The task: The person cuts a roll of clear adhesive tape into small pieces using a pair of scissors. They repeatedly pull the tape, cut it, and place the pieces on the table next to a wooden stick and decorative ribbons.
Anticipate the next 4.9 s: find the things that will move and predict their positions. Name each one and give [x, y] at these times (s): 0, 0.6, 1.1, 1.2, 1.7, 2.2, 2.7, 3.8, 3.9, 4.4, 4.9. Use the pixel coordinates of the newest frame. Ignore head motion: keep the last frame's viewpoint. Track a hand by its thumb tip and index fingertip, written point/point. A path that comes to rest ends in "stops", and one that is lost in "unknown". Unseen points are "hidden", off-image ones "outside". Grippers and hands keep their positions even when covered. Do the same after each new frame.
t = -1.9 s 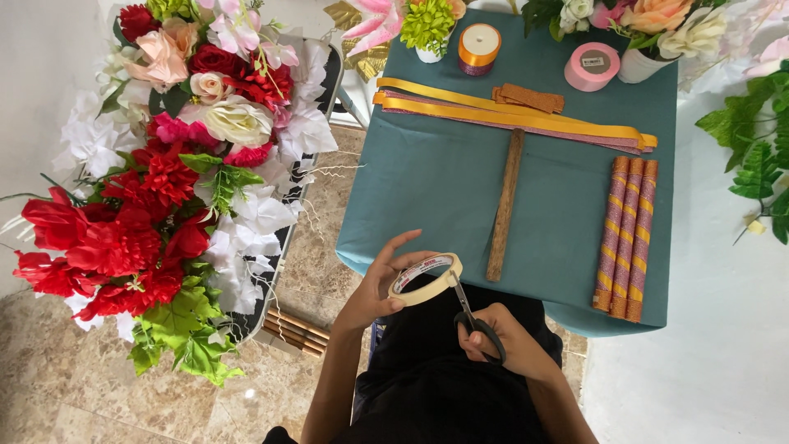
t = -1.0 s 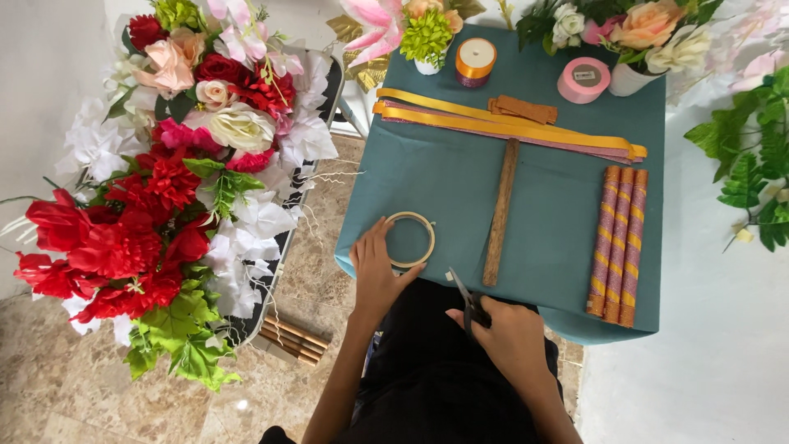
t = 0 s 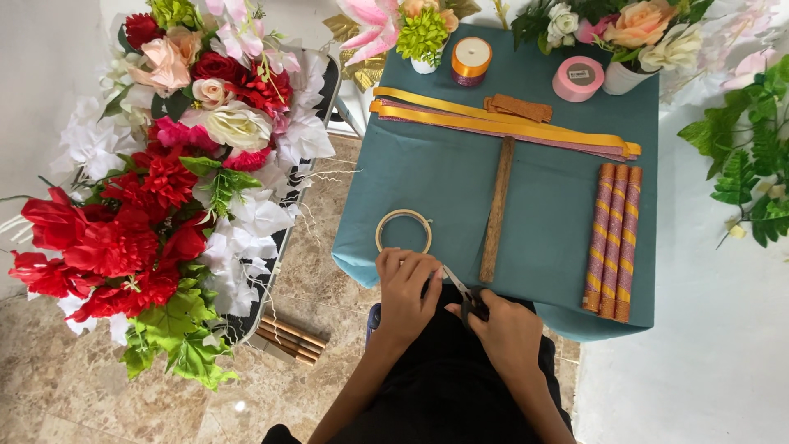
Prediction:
black-handled scissors: [466, 297] [471, 334] [443, 320] [441, 320] [437, 312] [349, 324] [314, 282] [313, 281] [313, 281] [368, 326] [451, 325]
small piece of tape: [441, 273] hidden hidden hidden [411, 302] [302, 324] hidden hidden hidden hidden hidden
left hand: [439, 269]/[441, 273] [421, 276]/[423, 244] [428, 288]/[433, 244] [426, 289]/[432, 242] [389, 268]/[386, 232] [250, 295]/[265, 267] [250, 306]/[265, 277] [254, 305]/[272, 279] [254, 305]/[274, 283] [260, 291]/[266, 267] [424, 257]/[383, 213]
right hand: [449, 308]/[486, 319] [449, 300]/[453, 296] [434, 272]/[440, 296] [433, 288]/[431, 292] [411, 301]/[415, 303] [331, 336]/[309, 323] [291, 285]/[285, 278] [290, 284]/[286, 276] [289, 284]/[286, 276] [349, 349]/[361, 364] [432, 336]/[437, 348]

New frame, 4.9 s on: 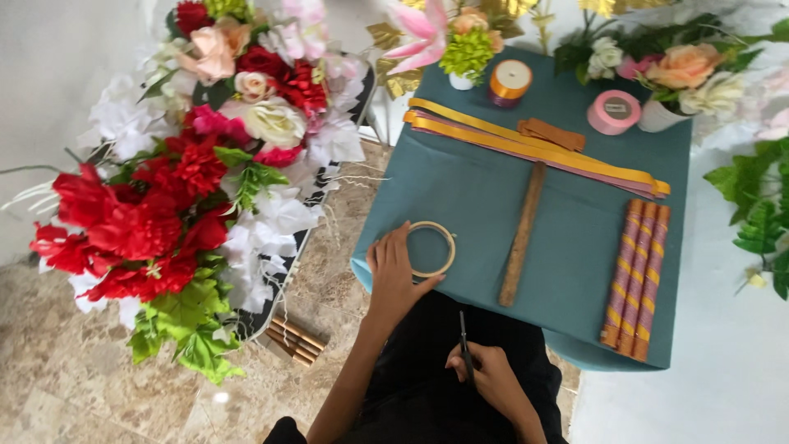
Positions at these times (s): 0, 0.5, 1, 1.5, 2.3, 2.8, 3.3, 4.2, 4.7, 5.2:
roll of adhesive tape: [428, 249] [445, 275] [452, 286] [454, 291] [461, 294] [407, 249] stops
black-handled scissors: [465, 347] [494, 316] [494, 321] [498, 322] [506, 319] [526, 323] [483, 343] [498, 343] [474, 316] [389, 291]
small piece of tape: hidden hidden hidden hidden [497, 284] [513, 291] [459, 318] [445, 308] [431, 316] hidden
left hand: [446, 274]/[408, 226] [450, 299]/[416, 236] [457, 313]/[425, 241] [458, 316]/[427, 243] [463, 315]/[435, 241] [428, 273]/[386, 235] [467, 316]/[459, 313] [433, 288]/[437, 309] [427, 299]/[427, 319] [304, 279]/[306, 262]
right hand: [446, 355]/[448, 369] [475, 327]/[495, 337] [474, 327]/[487, 339] [475, 327]/[493, 341] [486, 329]/[519, 346] [508, 336]/[526, 348] [468, 366]/[513, 370] [465, 343]/[467, 339] [437, 318]/[441, 317] [356, 301]/[360, 299]

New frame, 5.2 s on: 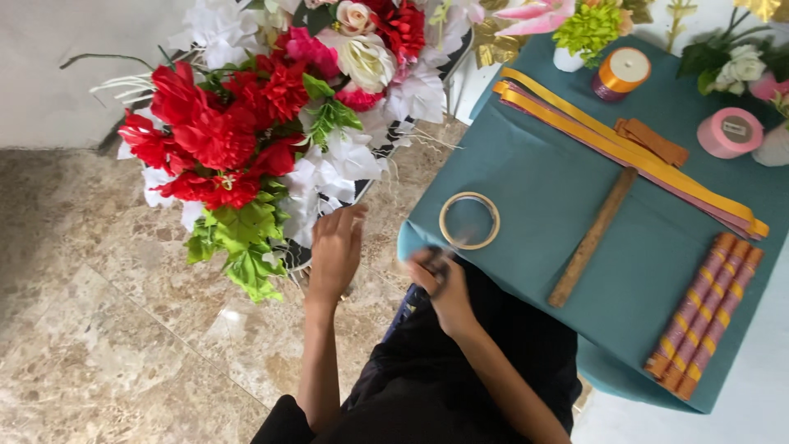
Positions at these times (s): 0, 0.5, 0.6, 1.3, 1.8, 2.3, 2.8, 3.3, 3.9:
roll of adhesive tape: [469, 221] [469, 221] [469, 221] [469, 221] [469, 221] [477, 222] [521, 263] [532, 284] [541, 294]
black-handled scissors: [444, 261] [379, 217] [379, 217] [377, 213] [400, 290] [494, 335] [595, 329] [610, 314] [624, 334]
left hand: [361, 229]/[367, 212] [332, 233]/[345, 202] [333, 229]/[346, 200] [335, 230]/[356, 199] [353, 224]/[369, 198] [482, 249]/[469, 241] [500, 274]/[494, 274] [518, 309]/[509, 298] [516, 323]/[509, 311]
right hand: [409, 263]/[413, 262] [364, 223]/[366, 207] [362, 223]/[364, 206] [363, 217]/[364, 202] [382, 297]/[391, 286] [477, 339]/[470, 335] [557, 314]/[563, 300] [566, 291]/[574, 291] [584, 314]/[584, 316]

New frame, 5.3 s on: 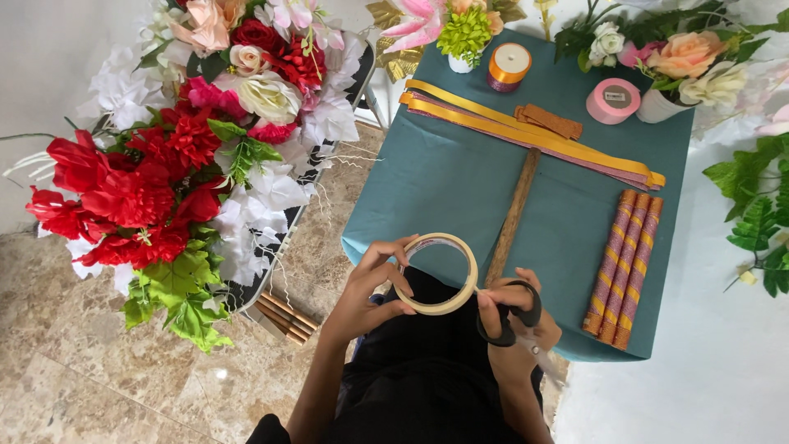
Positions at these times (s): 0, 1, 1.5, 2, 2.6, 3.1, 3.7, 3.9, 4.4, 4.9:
roll of adhesive tape: [435, 273] [487, 245] [532, 237] [515, 260] [499, 263] [487, 260] [495, 259] [494, 258] [496, 261] [476, 279]
black-handled scissors: [520, 329] [562, 310] [600, 238] [602, 238] [581, 234] [562, 270] [548, 274] [547, 274] [550, 276] [544, 281]
left hand: [414, 307]/[412, 297] [475, 276]/[463, 268] [530, 261]/[526, 220] [538, 245]/[535, 234] [521, 247]/[517, 244] [505, 230]/[501, 241] [509, 235]/[505, 242] [511, 240]/[507, 245] [513, 243]/[510, 245] [504, 258]/[501, 260]
right hand: [478, 292]/[486, 304] [519, 281]/[538, 289] [541, 232]/[553, 230] [540, 233]/[552, 231] [530, 226]/[536, 231] [525, 270]/[526, 256] [519, 287]/[568, 305] [517, 286]/[565, 305] [522, 289]/[568, 308] [536, 296]/[568, 315]

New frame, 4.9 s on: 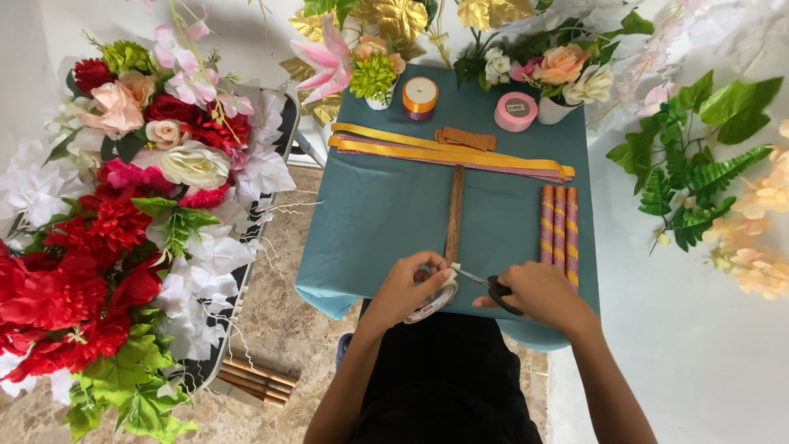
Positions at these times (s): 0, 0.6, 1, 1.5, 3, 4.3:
roll of adhesive tape: [430, 298] [421, 258] [431, 254] [432, 266] [280, 313] [212, 398]
black-handled scissors: [489, 286] [486, 276] [481, 283] [483, 296] [356, 311] [269, 342]
small piece of tape: [456, 266] [459, 261] [453, 276] [453, 289] [321, 326] hidden
left hand: [448, 274]/[446, 275] [432, 257]/[421, 243] [452, 270]/[433, 241] [451, 279]/[437, 253] [297, 313]/[282, 292] [231, 409]/[230, 394]
right hand: [486, 302]/[516, 313] [474, 304]/[511, 289] [473, 313]/[509, 297] [474, 336]/[509, 307] [325, 325]/[331, 318] [249, 360]/[240, 350]

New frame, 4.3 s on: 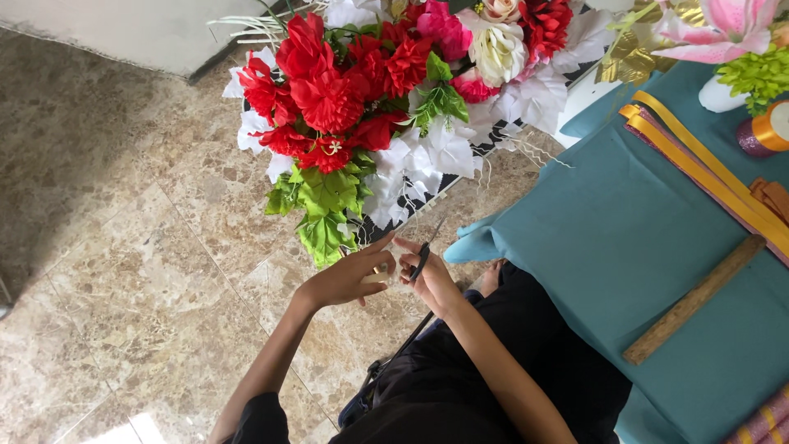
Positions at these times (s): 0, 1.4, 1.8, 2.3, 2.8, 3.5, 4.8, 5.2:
roll of adhesive tape: [377, 270] [631, 341] [631, 340] [633, 343] [626, 343] [656, 345] [676, 356] [673, 350]
black-handled scissors: [423, 253] [670, 389] [670, 384] [669, 385] [666, 386] [688, 391] [708, 370] [710, 368]
left hand: [385, 290]/[391, 278] [648, 354]/[659, 336] [646, 353]/[661, 336] [647, 354]/[667, 329] [642, 346]/[648, 332] [670, 348]/[668, 322] [703, 371]/[683, 332] [689, 363]/[663, 400]
right hand: [402, 255]/[395, 240] [630, 401]/[685, 437] [628, 393]/[681, 432] [628, 393]/[680, 434] [627, 395]/[678, 435] [647, 400]/[699, 443] [658, 342]/[683, 329] [667, 338]/[682, 323]

